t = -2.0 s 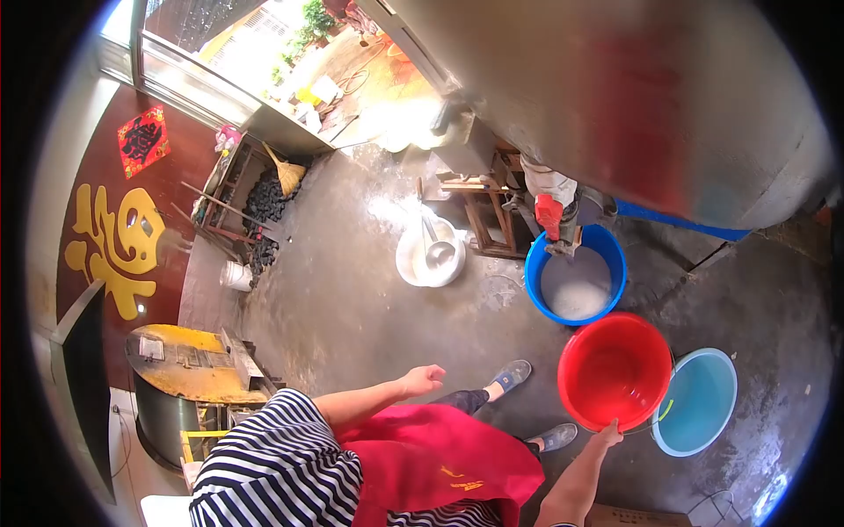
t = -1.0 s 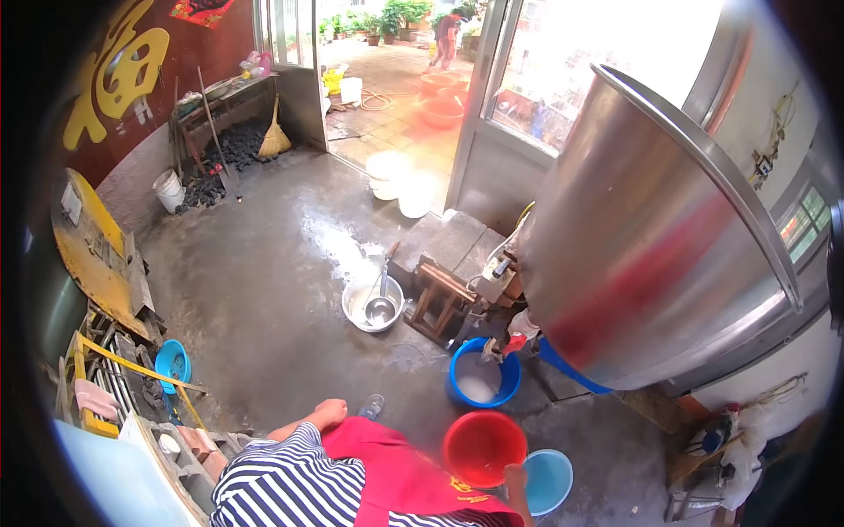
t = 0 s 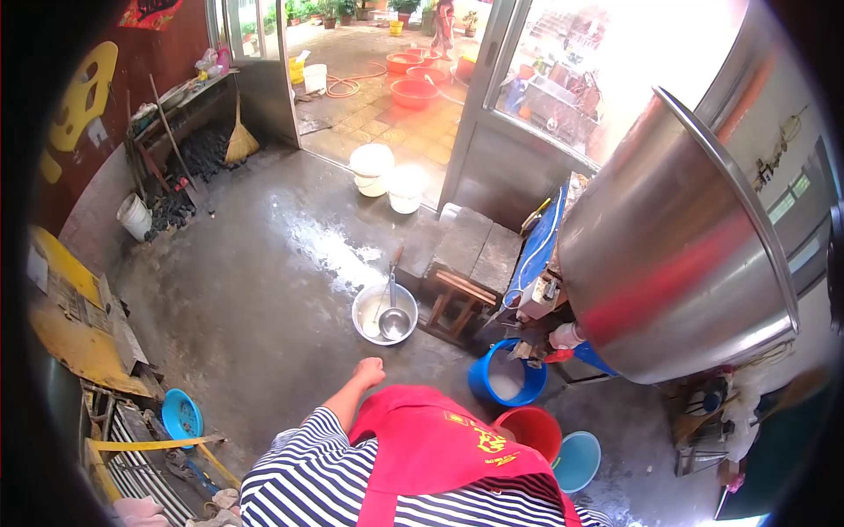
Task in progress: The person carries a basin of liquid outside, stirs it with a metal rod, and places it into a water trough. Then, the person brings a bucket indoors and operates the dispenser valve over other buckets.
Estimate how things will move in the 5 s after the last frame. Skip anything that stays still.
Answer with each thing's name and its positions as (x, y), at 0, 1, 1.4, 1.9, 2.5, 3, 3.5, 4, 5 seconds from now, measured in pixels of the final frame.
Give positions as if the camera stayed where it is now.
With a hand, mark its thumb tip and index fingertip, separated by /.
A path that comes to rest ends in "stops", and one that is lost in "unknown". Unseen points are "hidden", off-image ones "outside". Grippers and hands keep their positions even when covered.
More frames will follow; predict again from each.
left hand: (381, 373)/(379, 372) (414, 415)/(413, 409) (433, 376)/(437, 372) (513, 395)/(517, 394) (508, 408)/(515, 409) (524, 442)/(538, 423) (556, 388)/(565, 345) (616, 477)/(664, 358) (643, 465)/(711, 346)
right hand: (489, 429)/(488, 426) (520, 485)/(520, 488) (522, 472)/(521, 474) (508, 435)/(515, 427) (520, 412)/(520, 407) (528, 397)/(520, 390) (624, 409)/(613, 387) (632, 454)/(622, 432) outside

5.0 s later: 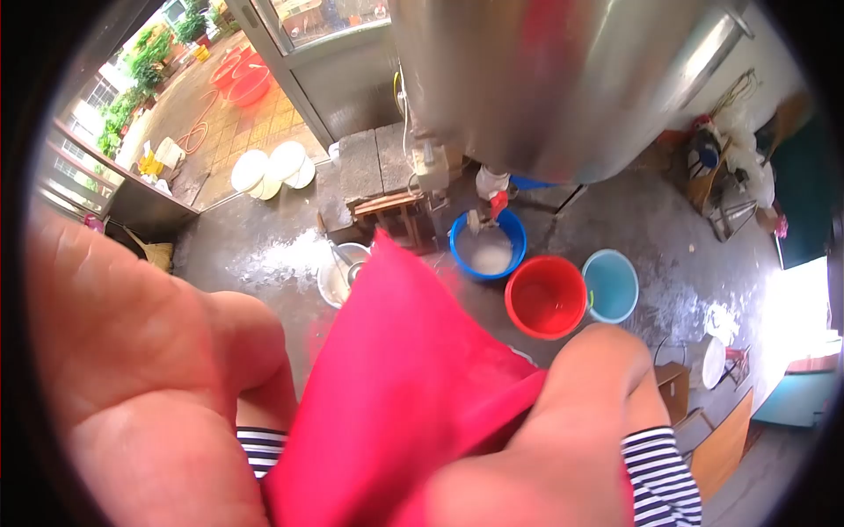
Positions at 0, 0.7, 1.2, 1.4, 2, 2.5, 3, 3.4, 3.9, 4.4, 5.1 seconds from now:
right hand: outside (494, 254)/(476, 195) (786, 315)/(790, 130) unknown

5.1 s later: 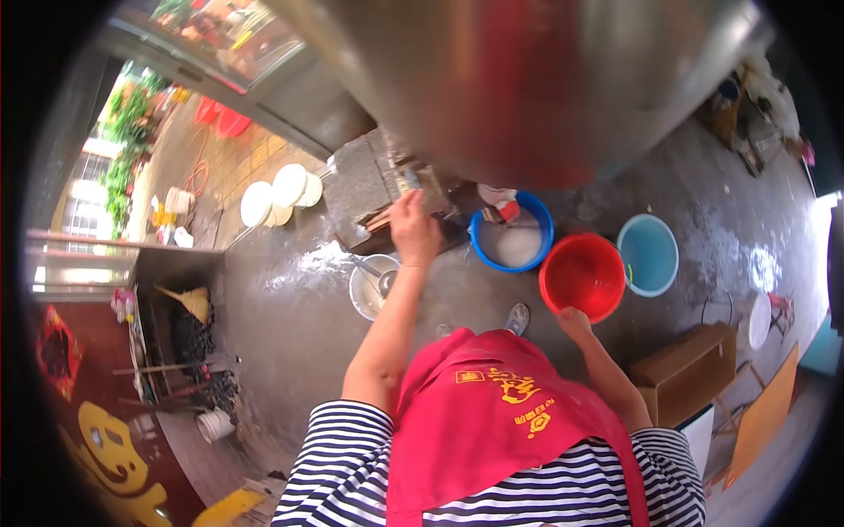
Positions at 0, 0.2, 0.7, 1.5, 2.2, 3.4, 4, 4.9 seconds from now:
left hand: (424, 217)/(421, 193) (438, 246)/(434, 217) (337, 356)/(335, 350) (299, 347)/(299, 342) (267, 338)/(268, 333) (190, 297)/(191, 296) (177, 261)/(179, 261) (167, 189)/(168, 187)
right hand: (562, 316)/(561, 318) (563, 324)/(566, 328) (439, 338)/(443, 334) (397, 299)/(403, 294) (335, 287)/(342, 278) (220, 244)/(225, 242) (207, 226)/(212, 225) (203, 188)/(207, 187)

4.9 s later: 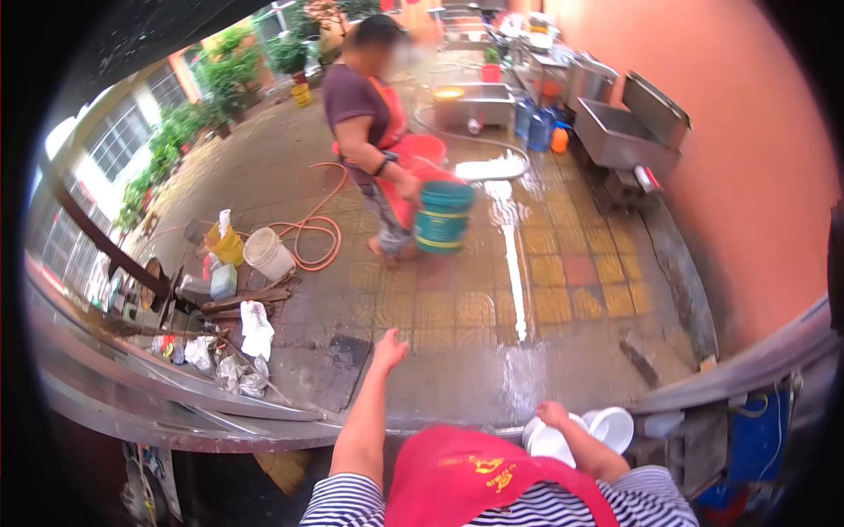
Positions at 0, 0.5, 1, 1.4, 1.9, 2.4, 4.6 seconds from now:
left hand: (406, 344)/(396, 331) (414, 268)/(412, 262) (372, 339)/(371, 335) (389, 351)/(388, 348) (397, 348)/(398, 345) (421, 367)/(423, 363) (430, 373)/(433, 367)
right hand: (536, 413)/(538, 410) (521, 457)/(525, 457) (480, 411)/(483, 412) (483, 417)/(487, 416) (478, 436)/(482, 435) (483, 459)/(487, 457) (489, 482)/(495, 480)

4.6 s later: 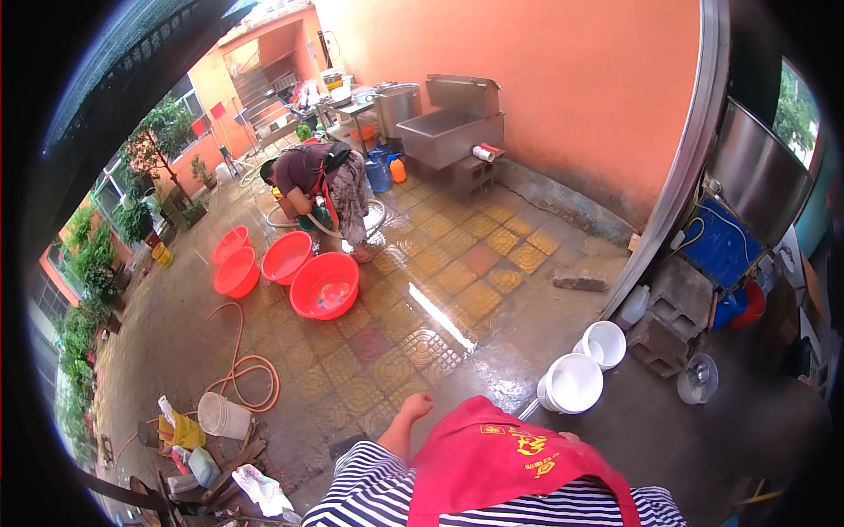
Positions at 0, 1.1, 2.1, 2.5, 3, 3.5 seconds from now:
left hand: (432, 406)/(431, 401) (474, 414)/(475, 410) (493, 444)/(490, 438) outside outside (466, 462)/(463, 459)
right hand: (552, 446)/(554, 441) (562, 476)/(565, 473) (593, 484)/(595, 479) (593, 430)/(591, 428) (572, 421)/(568, 419) (652, 416)/(652, 414)

